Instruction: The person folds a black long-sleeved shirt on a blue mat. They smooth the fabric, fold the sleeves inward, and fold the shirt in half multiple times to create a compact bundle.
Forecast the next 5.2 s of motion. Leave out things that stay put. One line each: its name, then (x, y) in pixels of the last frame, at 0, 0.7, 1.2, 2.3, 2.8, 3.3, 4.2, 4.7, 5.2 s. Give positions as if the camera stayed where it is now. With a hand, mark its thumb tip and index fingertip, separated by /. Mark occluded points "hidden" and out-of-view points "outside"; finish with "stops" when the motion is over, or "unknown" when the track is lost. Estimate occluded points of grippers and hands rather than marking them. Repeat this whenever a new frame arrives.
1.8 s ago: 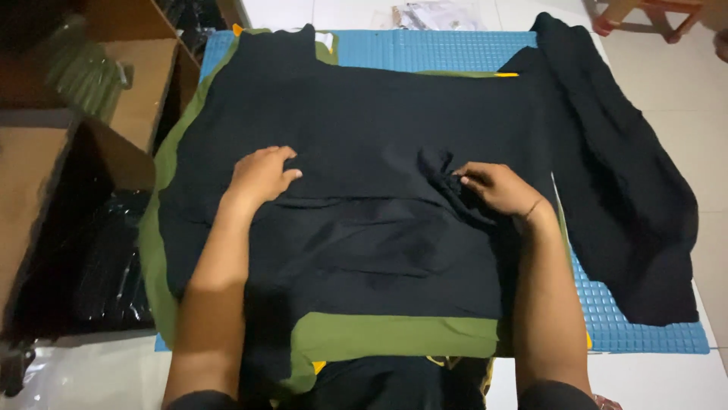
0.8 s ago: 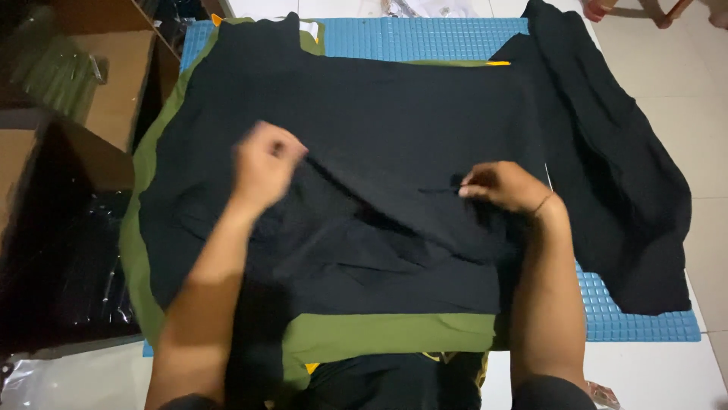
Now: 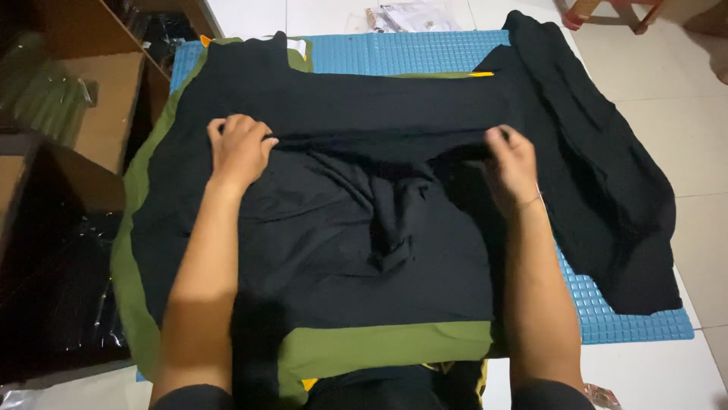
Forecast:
black T-shirt: (347, 216) (367, 192) (361, 193) (364, 210) (346, 207) (337, 197) (331, 203) (317, 201) (327, 198)
left hand: (273, 142)/(267, 134) (281, 64)/(270, 35) (325, 288)/(315, 268) (252, 327)/(264, 313) (259, 219)/(237, 195) (202, 220)/(168, 219) (202, 229)/(198, 223) (140, 256)/(167, 277) (195, 174)/(158, 153)
right hand: (484, 133)/(482, 132) (504, 72)/(513, 79) (459, 148)/(502, 169) (550, 274)/(575, 235) (483, 106)/(508, 105) (511, 79)/(528, 65) (289, 101)/(290, 94) (223, 82)/(242, 84) (221, 81)/(254, 71)

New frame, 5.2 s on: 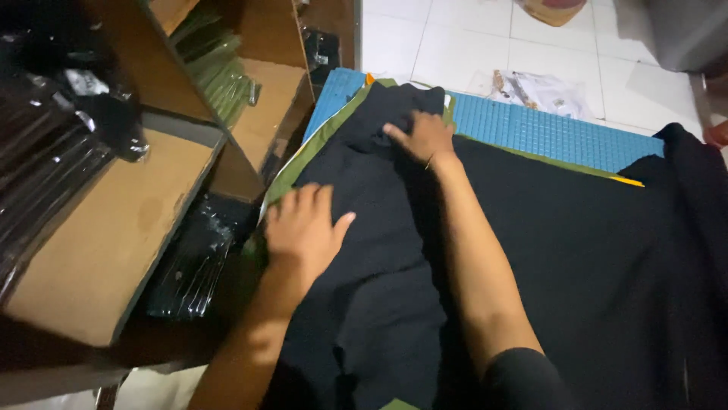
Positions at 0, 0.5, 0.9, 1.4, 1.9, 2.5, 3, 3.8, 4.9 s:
black T-shirt: (455, 273) (447, 261) (445, 262) (457, 276) (469, 284) (468, 299) (467, 291) (476, 323) (474, 308)
left hand: (350, 216)/(326, 187) (356, 188)/(335, 156) (358, 186)/(334, 151) (357, 192)/(329, 161) (342, 209)/(331, 194) (288, 344)/(299, 319) (327, 312)/(320, 287) (236, 337)/(259, 341) (272, 257)/(257, 259)
right hand: (383, 127)/(409, 122) (411, 78)/(421, 47) (434, 60)/(442, 44) (447, 173)/(455, 143) (643, 251)/(688, 228) (364, 407)/(342, 404) (430, 257)/(438, 249) outside outside

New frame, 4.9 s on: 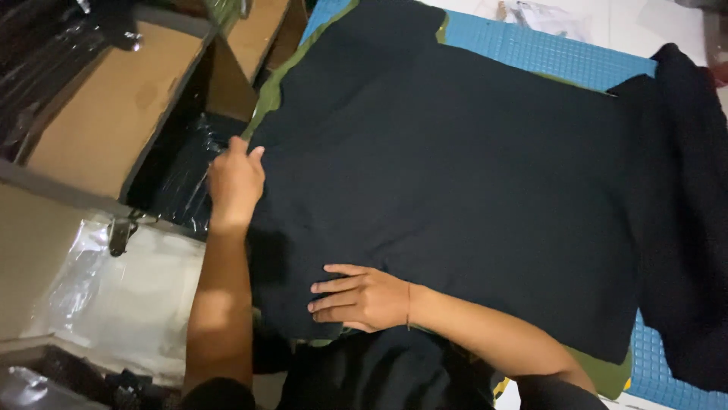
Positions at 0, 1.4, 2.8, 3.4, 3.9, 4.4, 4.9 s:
black T-shirt: (438, 188) (491, 173) (438, 170) (465, 175) (488, 183) (545, 191) (570, 223)
left hand: (257, 148)/(243, 150) (235, 221)/(221, 228) (398, 58)/(381, 32) (429, 160)/(436, 121) (311, 162)/(290, 125) (368, 252)/(377, 211) (366, 254)/(372, 221)
right hand: (331, 325)/(315, 316) (621, 325)/(627, 335) (545, 100)/(568, 93) (450, 154)/(464, 119) (579, 237)/(615, 214) (475, 273)/(496, 234) (668, 323)/outside

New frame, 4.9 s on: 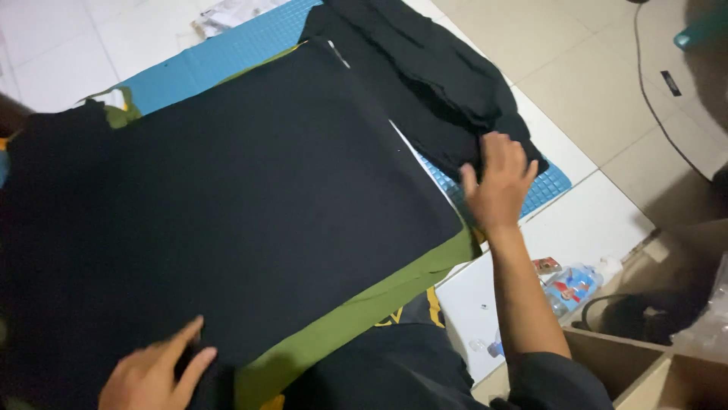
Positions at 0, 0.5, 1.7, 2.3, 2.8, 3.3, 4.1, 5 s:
black T-shirt: (438, 80) (453, 93) (356, 97) (260, 177) (214, 231) (216, 249) (217, 246) (225, 224)
left hand: (215, 352)/(203, 317) (279, 225)/(272, 193) (204, 203)/(211, 179) (98, 295)/(53, 274) outside (142, 266)/(130, 242) (142, 266)/(133, 249) (155, 283)/(131, 257)
right hand: (461, 169)/(488, 141) (540, 98)/(529, 104) (419, 127)/(427, 76) (391, 127)/(367, 79) (261, 263)/(230, 253) (338, 79)/(349, 48) (311, 111)/(310, 107) (313, 123)/(272, 107)

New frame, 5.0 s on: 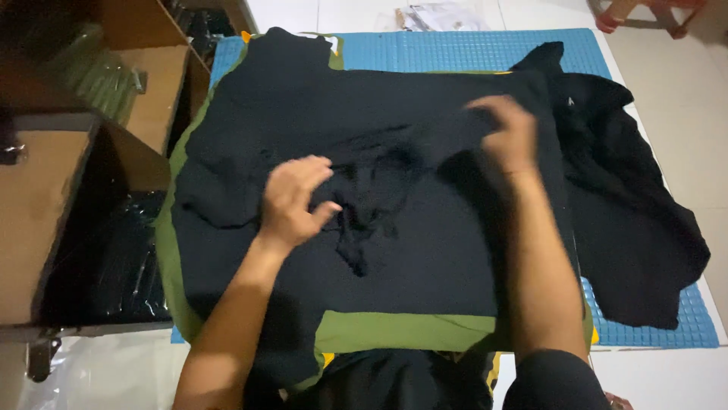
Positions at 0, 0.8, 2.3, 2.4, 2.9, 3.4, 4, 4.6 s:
black T-shirt: (364, 182) (384, 180) (377, 243) (381, 245) (375, 243) (385, 253) (382, 198) (375, 194)
left hand: (332, 201)/(325, 170) (348, 222)/(347, 188) (172, 203)/(169, 226) (199, 166)/(191, 175) (236, 179)/(232, 178) (282, 184)/(266, 169) (225, 77)/(205, 56) (229, 93)/(223, 83)
right hand: (497, 141)/(474, 110) (431, 201)/(434, 179) (477, 282)/(459, 250) (489, 206)/(488, 183) (507, 184)/(524, 171) (526, 187)/(560, 165) (600, 68)/(597, 54) (517, 107)/(541, 107)

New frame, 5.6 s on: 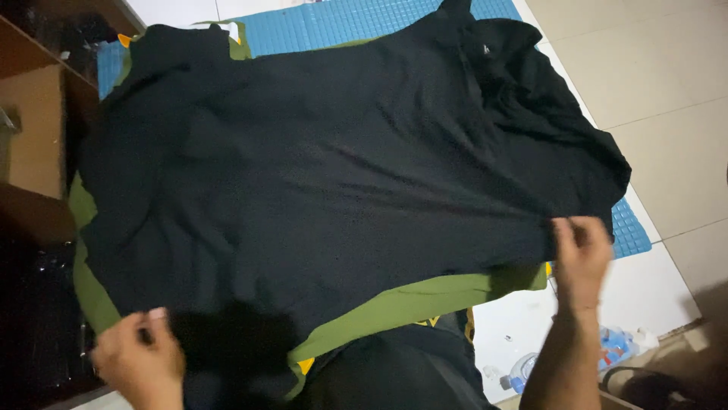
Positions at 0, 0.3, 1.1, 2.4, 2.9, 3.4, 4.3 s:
black T-shirt: (318, 188) (309, 198) (318, 187) (333, 153) (332, 141) (320, 154) (301, 180)
left hand: (149, 312)/(138, 322) (134, 327)/(111, 334) (122, 119)/(112, 109) unknown
right hand: (551, 223)/(558, 229) (553, 234)/(577, 253) (485, 21)/(482, 20) (463, 9)/(469, 2) (445, 18)/(450, 18) (450, 79)/(471, 52) (196, 242)/(181, 224)

